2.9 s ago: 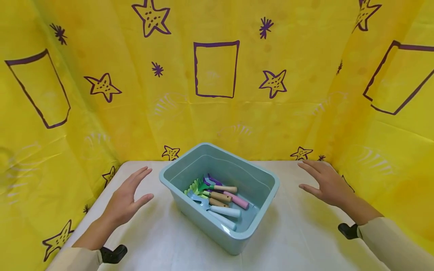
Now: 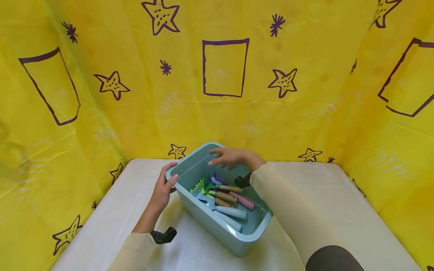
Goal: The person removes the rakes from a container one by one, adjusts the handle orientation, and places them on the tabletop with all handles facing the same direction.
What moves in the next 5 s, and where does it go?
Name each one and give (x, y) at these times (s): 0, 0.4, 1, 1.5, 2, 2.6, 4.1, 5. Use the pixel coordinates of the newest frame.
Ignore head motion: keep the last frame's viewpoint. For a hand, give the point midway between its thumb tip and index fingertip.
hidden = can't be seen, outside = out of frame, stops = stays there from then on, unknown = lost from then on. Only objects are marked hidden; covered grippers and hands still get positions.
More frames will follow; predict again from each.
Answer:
dark green rake with pale wooden handle: (223, 187) (223, 187) (223, 187) (222, 188) (216, 188) (214, 173) (274, 154) (291, 186)
right hand: (207, 160) (208, 166) (211, 188) (215, 191) (215, 190) (212, 176) (274, 155) (288, 188)

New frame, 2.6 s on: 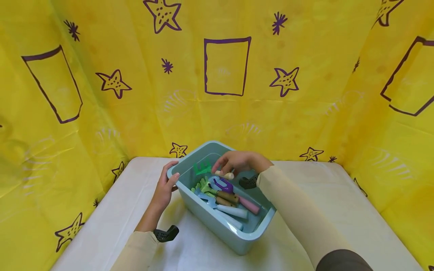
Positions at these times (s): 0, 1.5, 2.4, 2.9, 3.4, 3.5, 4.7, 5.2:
dark green rake with pale wooden handle: (215, 172) (275, 153) (293, 186) (292, 187) (292, 186) (291, 185) (288, 174) (288, 174)
right hand: (214, 175) (275, 154) (289, 187) (291, 195) (293, 197) (293, 196) (292, 171) (286, 149)

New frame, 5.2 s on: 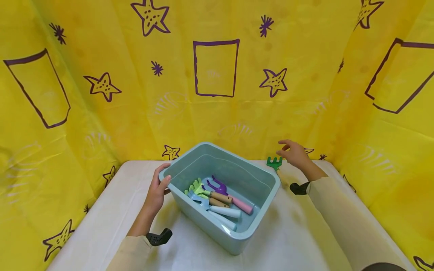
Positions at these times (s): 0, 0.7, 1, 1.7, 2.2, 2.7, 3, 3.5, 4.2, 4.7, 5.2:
light green rake with brown wooden handle: (212, 194) (212, 194) (212, 194) (212, 194) (212, 194) (212, 194) (212, 195) (211, 191) (207, 179) (204, 168) (219, 151)
right hand: (276, 148) (240, 132) (222, 138) (203, 164) (205, 187) (208, 198) (210, 200) (208, 195) (207, 181) (209, 169) (227, 153)

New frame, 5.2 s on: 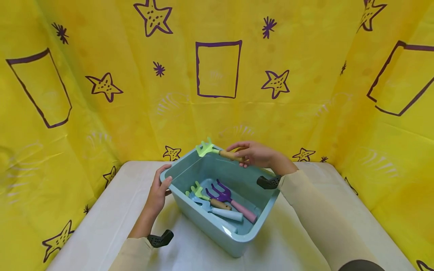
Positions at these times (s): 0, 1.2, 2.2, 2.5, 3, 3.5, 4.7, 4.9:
light green rake with brown wooden handle: (220, 152) (284, 156) (304, 184) (303, 181) (301, 180) (299, 176) stops
right hand: (228, 154) (291, 159) (306, 188) (308, 189) (306, 191) (307, 188) (308, 167) (303, 157)

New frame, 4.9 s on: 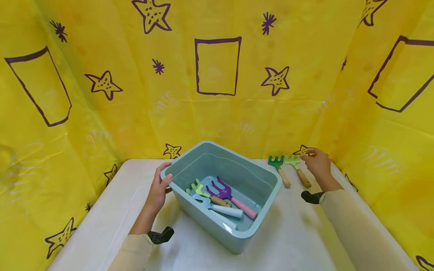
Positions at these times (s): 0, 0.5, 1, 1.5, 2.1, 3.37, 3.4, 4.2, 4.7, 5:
light blue rake with pale blue handle: (215, 208) (215, 208) (215, 208) (215, 208) (215, 208) (215, 208) (215, 208) (215, 208) (216, 203) (215, 193)
right hand: (303, 154) (282, 132) (252, 122) (220, 135) (204, 164) (213, 208) (213, 209) (215, 211) (212, 206) (214, 196)

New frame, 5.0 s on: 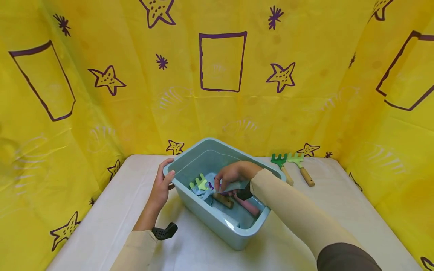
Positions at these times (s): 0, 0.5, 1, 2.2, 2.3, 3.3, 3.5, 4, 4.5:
light blue rake with pale blue handle: (218, 190) (216, 180) (219, 162) (274, 149) (278, 150) (315, 173) (320, 177) (327, 183) (329, 188)
right hand: (217, 193) (215, 181) (223, 164) (275, 152) (278, 153) (316, 177) (321, 180) (330, 187) (333, 192)

